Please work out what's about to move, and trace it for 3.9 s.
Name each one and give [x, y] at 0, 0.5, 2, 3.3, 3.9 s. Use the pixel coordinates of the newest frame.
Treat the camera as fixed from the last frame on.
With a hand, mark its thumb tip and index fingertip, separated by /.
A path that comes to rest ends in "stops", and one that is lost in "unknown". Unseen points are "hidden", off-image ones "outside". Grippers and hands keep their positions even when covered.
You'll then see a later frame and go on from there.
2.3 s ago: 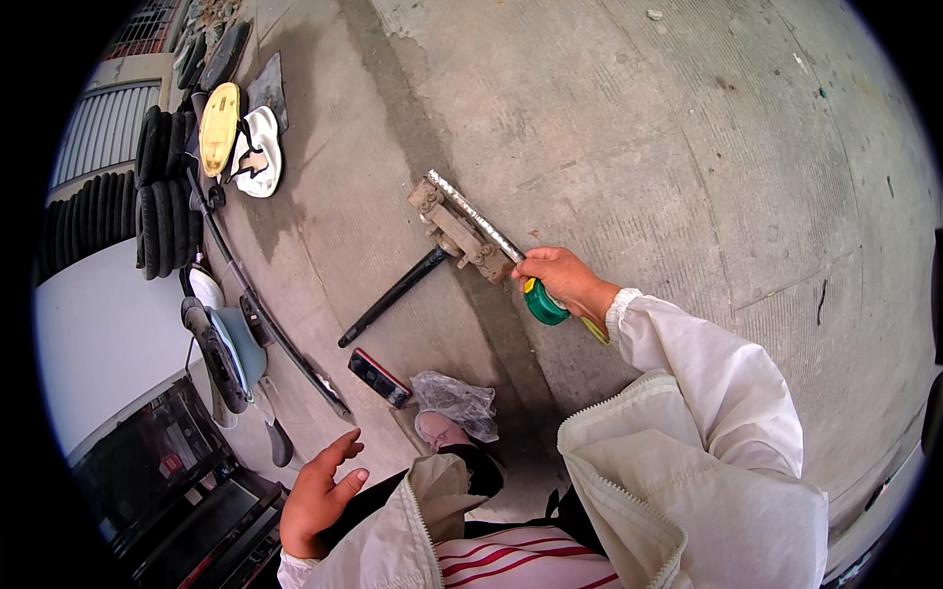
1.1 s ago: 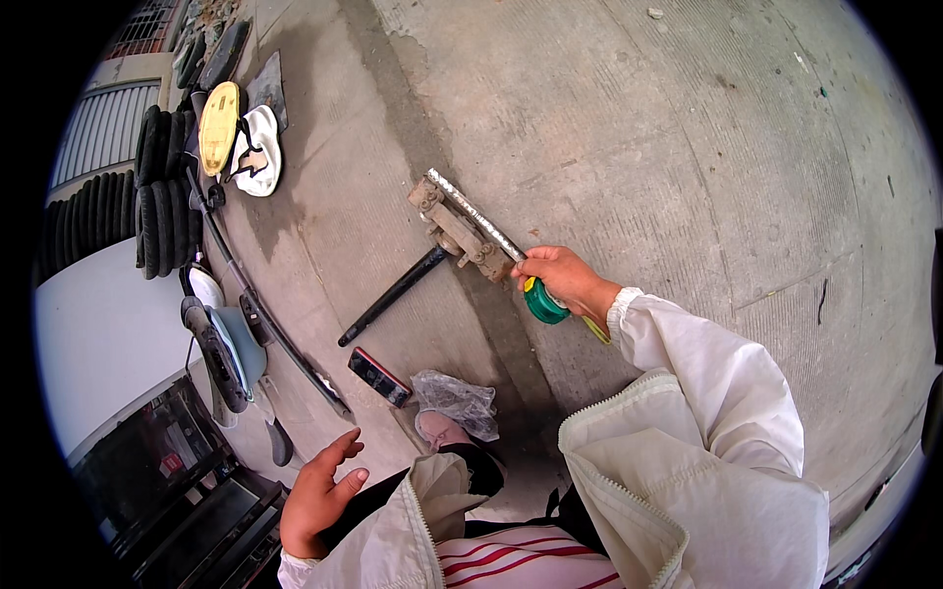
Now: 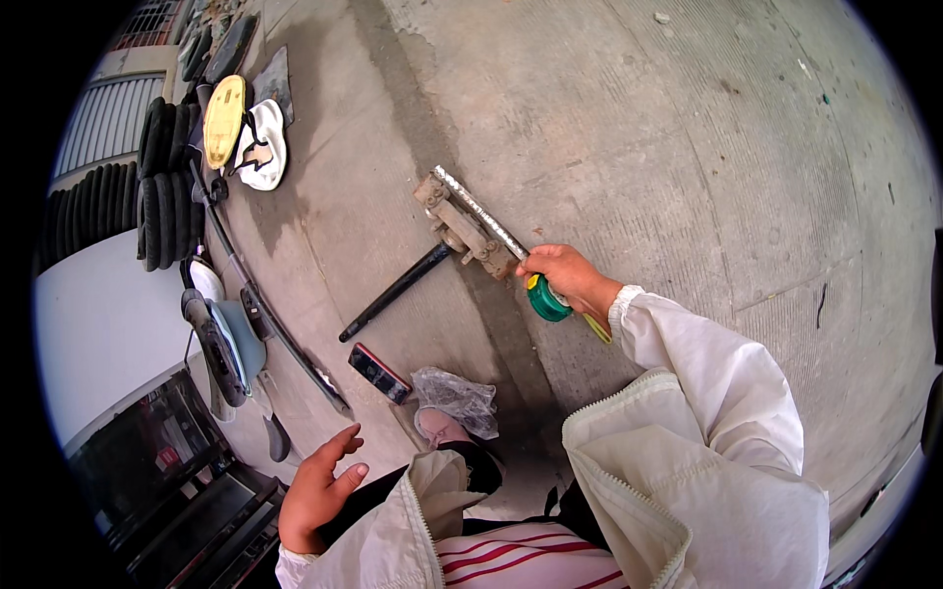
green tape measure: [548, 299] [547, 297] [383, 478] [390, 483] [416, 463]
left hand: [367, 470]/[354, 428] [368, 476]/[353, 433] [291, 431]/[315, 412] [292, 431]/[314, 424] [317, 463]/[327, 431]
right hand: [524, 264]/[521, 273] [525, 264]/[522, 273] [338, 445]/[345, 454] [339, 449]/[341, 445] [369, 430]/[370, 430]

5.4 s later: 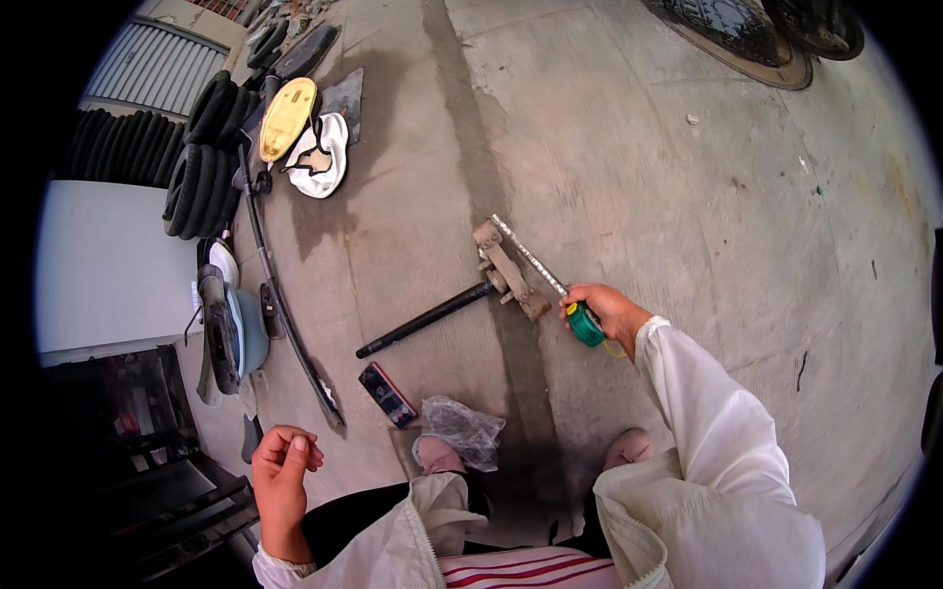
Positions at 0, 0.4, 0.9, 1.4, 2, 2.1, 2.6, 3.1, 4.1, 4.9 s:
green tape measure: [584, 324] [577, 330] [573, 334] stops

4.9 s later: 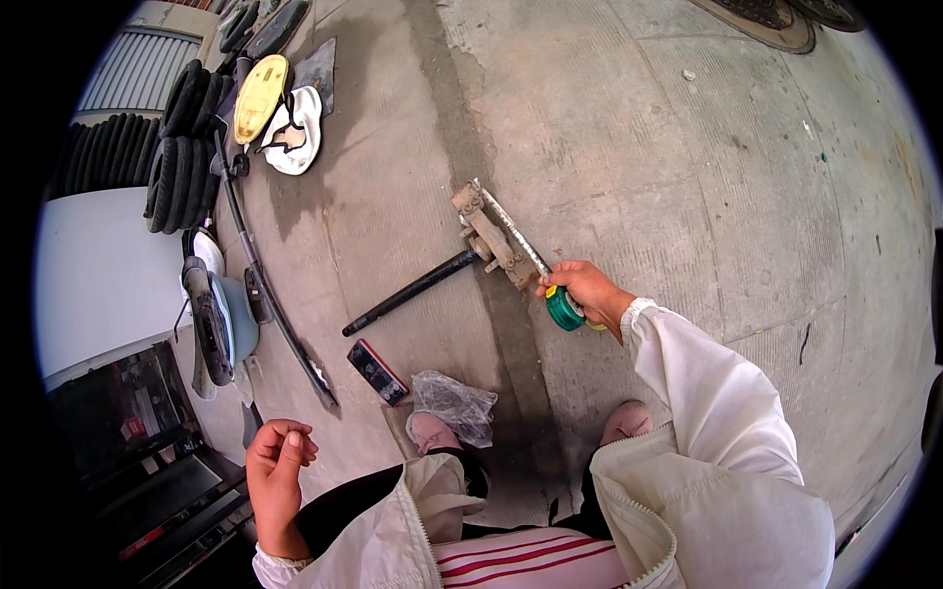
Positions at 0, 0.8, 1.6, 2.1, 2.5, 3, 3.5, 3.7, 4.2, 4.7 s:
left hand: [296, 431]/[307, 433] [319, 444]/[323, 435] [355, 481]/[348, 446] stops

